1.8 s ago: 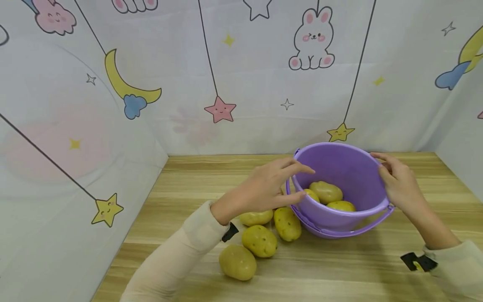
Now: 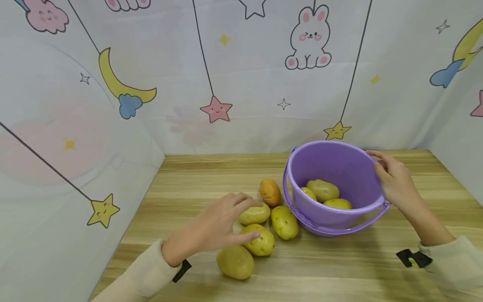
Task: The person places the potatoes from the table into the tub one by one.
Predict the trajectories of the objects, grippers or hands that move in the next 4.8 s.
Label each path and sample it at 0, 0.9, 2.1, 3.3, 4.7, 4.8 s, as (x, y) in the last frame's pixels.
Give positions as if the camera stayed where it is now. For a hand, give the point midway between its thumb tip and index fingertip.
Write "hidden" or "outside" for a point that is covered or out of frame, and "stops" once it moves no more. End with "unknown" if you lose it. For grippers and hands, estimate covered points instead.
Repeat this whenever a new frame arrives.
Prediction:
smooth tan-yellow potato: (235, 262) (235, 262) (236, 263) (236, 262) (239, 245) (239, 242)
left hand: (257, 217) (244, 232) (238, 265) (239, 264) (241, 245) (242, 243)

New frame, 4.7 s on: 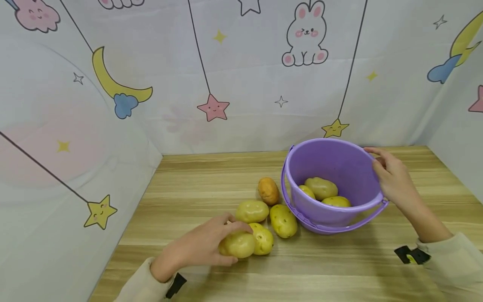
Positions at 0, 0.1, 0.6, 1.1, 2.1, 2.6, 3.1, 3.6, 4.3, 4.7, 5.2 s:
smooth tan-yellow potato: (238, 244) (238, 241) (243, 229) (246, 222) (259, 204) (264, 196) (271, 189) (286, 182) (305, 178) (315, 177) (320, 175)
left hand: (240, 244) (242, 242) (246, 230) (249, 223) (262, 203) (268, 196) (274, 189) (288, 182) (305, 179) (315, 177) (320, 175)

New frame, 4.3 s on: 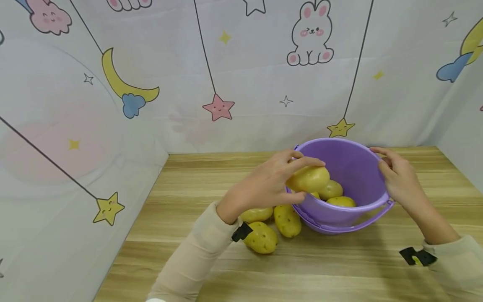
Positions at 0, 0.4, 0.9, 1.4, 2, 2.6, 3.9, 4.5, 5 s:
smooth tan-yellow potato: (308, 179) (318, 177) (323, 175) (326, 176) (330, 202) stops
left hand: (308, 179) (318, 178) (323, 176) (328, 176) (330, 175) (325, 176) (293, 167) (277, 171) (268, 175)

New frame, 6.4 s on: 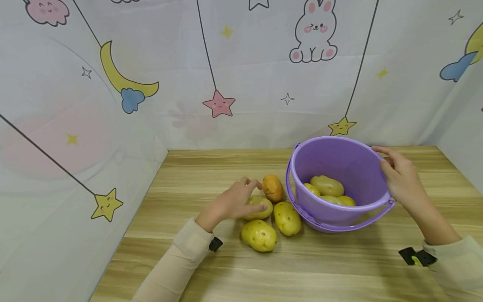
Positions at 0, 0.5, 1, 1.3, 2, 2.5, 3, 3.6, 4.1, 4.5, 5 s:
smooth oval yellow potato: (257, 207) (257, 207) (259, 207) (259, 207) (259, 207) (258, 206) (254, 203) (251, 195) (248, 189) (247, 183) (251, 177)
left hand: (260, 197) (261, 201) (260, 203) (260, 205) (261, 205) (259, 203) (255, 200) (252, 194) (250, 187) (251, 181) (254, 175)

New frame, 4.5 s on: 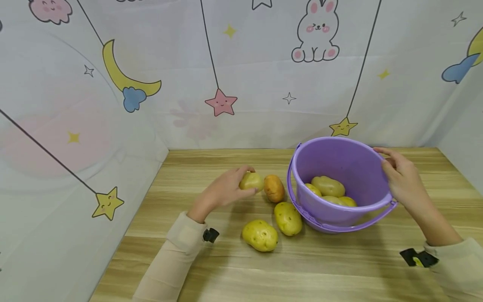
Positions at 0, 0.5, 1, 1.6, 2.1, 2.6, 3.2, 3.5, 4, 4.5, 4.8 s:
smooth oval yellow potato: (250, 182) (254, 176) (262, 169) (274, 164) (286, 162) (299, 161) (312, 161) (318, 163) (325, 165) (332, 170) (335, 172)
left hand: (252, 180) (256, 174) (263, 168) (275, 163) (285, 160) (298, 159) (310, 160) (315, 162) (321, 165) (329, 169) (332, 170)

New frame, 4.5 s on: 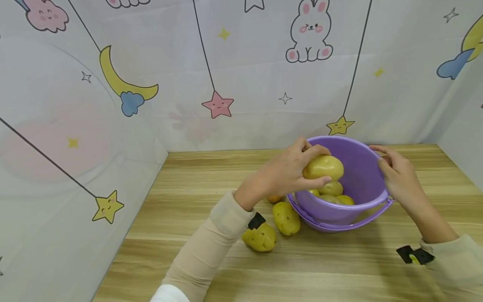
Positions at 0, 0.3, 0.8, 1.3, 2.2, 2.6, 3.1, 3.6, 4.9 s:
left hand: (323, 168) (326, 169) (329, 171) (329, 171) (315, 167) (297, 162) (277, 161) (271, 164) (271, 179)

